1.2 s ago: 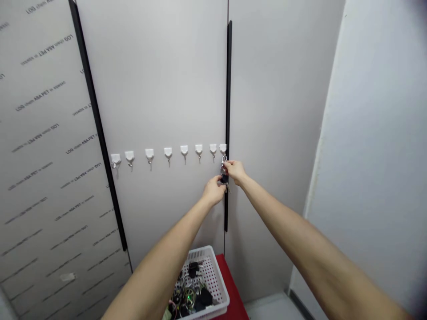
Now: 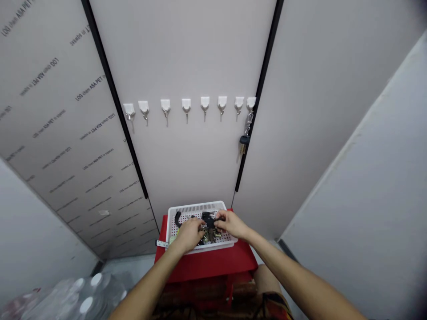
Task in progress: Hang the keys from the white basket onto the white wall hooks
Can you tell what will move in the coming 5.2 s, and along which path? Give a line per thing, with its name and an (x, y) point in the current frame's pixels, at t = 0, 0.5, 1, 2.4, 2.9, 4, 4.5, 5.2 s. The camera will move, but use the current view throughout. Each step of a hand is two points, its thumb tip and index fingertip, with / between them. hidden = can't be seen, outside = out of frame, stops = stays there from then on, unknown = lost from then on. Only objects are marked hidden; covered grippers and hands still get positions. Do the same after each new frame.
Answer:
small black-headed key bunch: (210, 224) (212, 213) (217, 199) (237, 125) stops
thick black-headed key bunch: (207, 216) (207, 216) (207, 216) (207, 216) (206, 220) (208, 211) (208, 213) (223, 119)
left hand: (203, 232)/(206, 225) (210, 209)/(212, 207) (217, 189)/(217, 193) (201, 213)/(202, 207) (201, 225)/(201, 215) (203, 209)/(205, 211) (210, 203)/(209, 206) (219, 130)/(220, 118)
right hand: (215, 224)/(216, 223) (214, 208)/(215, 208) (222, 190)/(219, 193) (213, 210)/(207, 208) (206, 218)/(208, 219) (218, 209)/(213, 203) (212, 204)/(212, 208) (228, 108)/(226, 114)

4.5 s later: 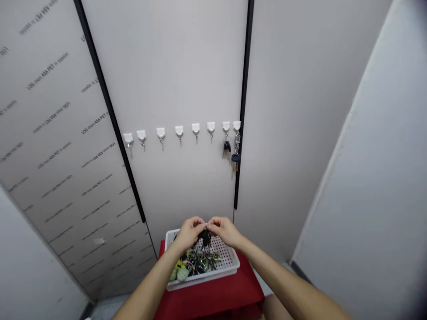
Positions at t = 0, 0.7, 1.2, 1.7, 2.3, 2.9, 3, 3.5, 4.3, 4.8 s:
thick black-headed key bunch: (206, 236) (212, 142) (211, 146) stops
lanyard keychain with green charms: (180, 269) (180, 269) (180, 269) (171, 267) (174, 265) (184, 244) (185, 232) (205, 188) (200, 179) (200, 179)
left hand: (206, 225)/(205, 229) (209, 153)/(210, 143) (195, 190)/(195, 180) (163, 265)/(166, 255) (171, 259)/(173, 253) (188, 231)/(192, 237) (191, 219)/(195, 224) (204, 166)/(206, 169) (193, 182)/(193, 175) (193, 267)/(195, 255)
right hand: (208, 226)/(208, 231) (215, 134)/(214, 138) (216, 156)/(212, 153) (183, 268)/(180, 261) (181, 249)/(181, 250) (183, 232)/(185, 228) (186, 210)/(184, 211) (196, 151)/(195, 156) (203, 165)/(203, 161) (203, 263)/(201, 254)

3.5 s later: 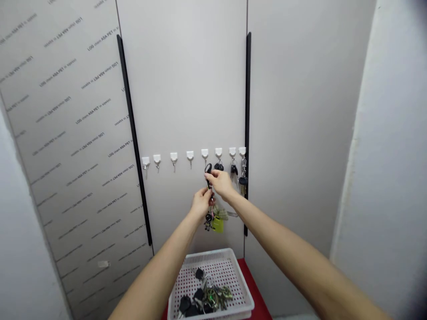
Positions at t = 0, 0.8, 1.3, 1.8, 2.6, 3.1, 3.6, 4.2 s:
lanyard keychain with green charms: (214, 212) (208, 203) stops
brass and green keys on rings: (218, 296) (218, 296) (207, 296) (208, 290) (221, 298) (211, 286) (198, 267) (194, 240)
left hand: (213, 190)/(215, 193) (202, 204)/(201, 197) (200, 303)/(202, 289) (199, 302)/(201, 299) (201, 301)/(202, 299) (210, 294)/(215, 271) (200, 255)/(199, 255) (189, 241)/(190, 231)
right hand: (205, 175)/(205, 180) (211, 188)/(211, 184) (211, 299)/(209, 288) (214, 296)/(213, 293) (222, 277)/(217, 275) (215, 283)/(206, 277) (207, 267)/(202, 258) (197, 227)/(196, 229)

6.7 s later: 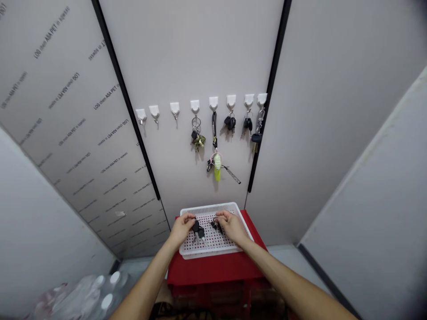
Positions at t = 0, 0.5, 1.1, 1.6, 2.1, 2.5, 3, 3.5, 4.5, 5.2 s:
black-headed keys on ring: (217, 225) (203, 211) (176, 138) (178, 134) stops
round black-headed key bunch: hidden hidden (190, 226) (190, 226) (196, 224) (200, 224) (202, 226) (189, 203) (155, 133) (158, 134)
left hand: (195, 221)/(196, 219) (203, 213)/(205, 207) (176, 141)/(174, 133) (170, 151)/(169, 140) (192, 234)/(198, 227) (192, 229)/(198, 223) (194, 226)/(196, 218) (187, 205)/(190, 204) (151, 145)/(150, 132) (192, 235)/(195, 235)
right hand: (218, 219)/(216, 217) (202, 205)/(200, 206) (177, 124)/(174, 123) (182, 128)/(177, 120) (205, 232)/(200, 224) (199, 224)/(197, 222) (201, 218)/(200, 221) (190, 196)/(188, 199) (158, 124)/(156, 123) (202, 242)/(197, 236)

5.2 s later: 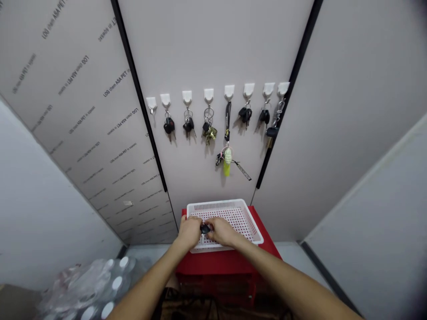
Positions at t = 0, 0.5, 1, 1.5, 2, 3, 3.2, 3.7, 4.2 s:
black-headed keys: (206, 229) (194, 210) (149, 119) (152, 118) stops
left hand: (200, 227)/(203, 228) (191, 204)/(194, 207) (149, 115)/(149, 114) (146, 119)/(149, 118) (203, 201)/(206, 200) (214, 152)/(198, 129) (238, 112)/(195, 58) (241, 130)/(209, 84) (171, 130)/(151, 120)
right hand: (209, 235)/(205, 229) (200, 211)/(196, 205) (152, 127)/(153, 119) (155, 129)/(154, 123) (221, 203)/(215, 205) (233, 160)/(238, 133) (259, 111)/(294, 46) (247, 128)/(273, 74) (212, 131)/(213, 116)

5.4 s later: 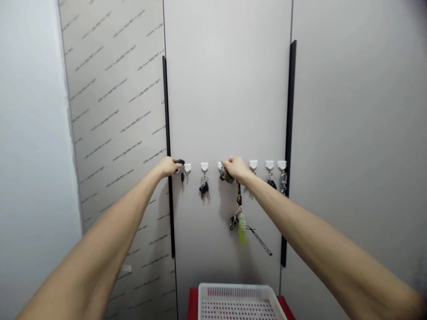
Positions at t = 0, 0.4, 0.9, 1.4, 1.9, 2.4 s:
thick black-headed key bunch: (254, 183) (254, 183) (254, 183) (254, 183) (254, 183) (257, 157)
lanyard keychain with green charms: (241, 219) (241, 219) (241, 219) (241, 219) (241, 219) (244, 198)
brass and green keys on rings: (227, 174) (214, 197) (211, 186) (242, 270) outside outside
black-headed keys on ring: (204, 188) (204, 188) (202, 171) (226, 256) hidden hidden
round black-headed key bunch: (180, 166) (172, 163) (181, 168) (220, 236) hidden hidden
black-headed keys: hidden (178, 170) (177, 166) (217, 234) hidden hidden
left hand: (183, 168)/(182, 171) (176, 165)/(175, 170) (182, 170)/(181, 171) (218, 241)/(223, 238) (239, 235)/(236, 226) (245, 165)/(246, 169)
right hand: (224, 165)/(224, 171) (203, 182)/(209, 188) (199, 167)/(202, 174) (223, 248)/(224, 256) (267, 203)/(263, 198) (263, 160)/(259, 159)

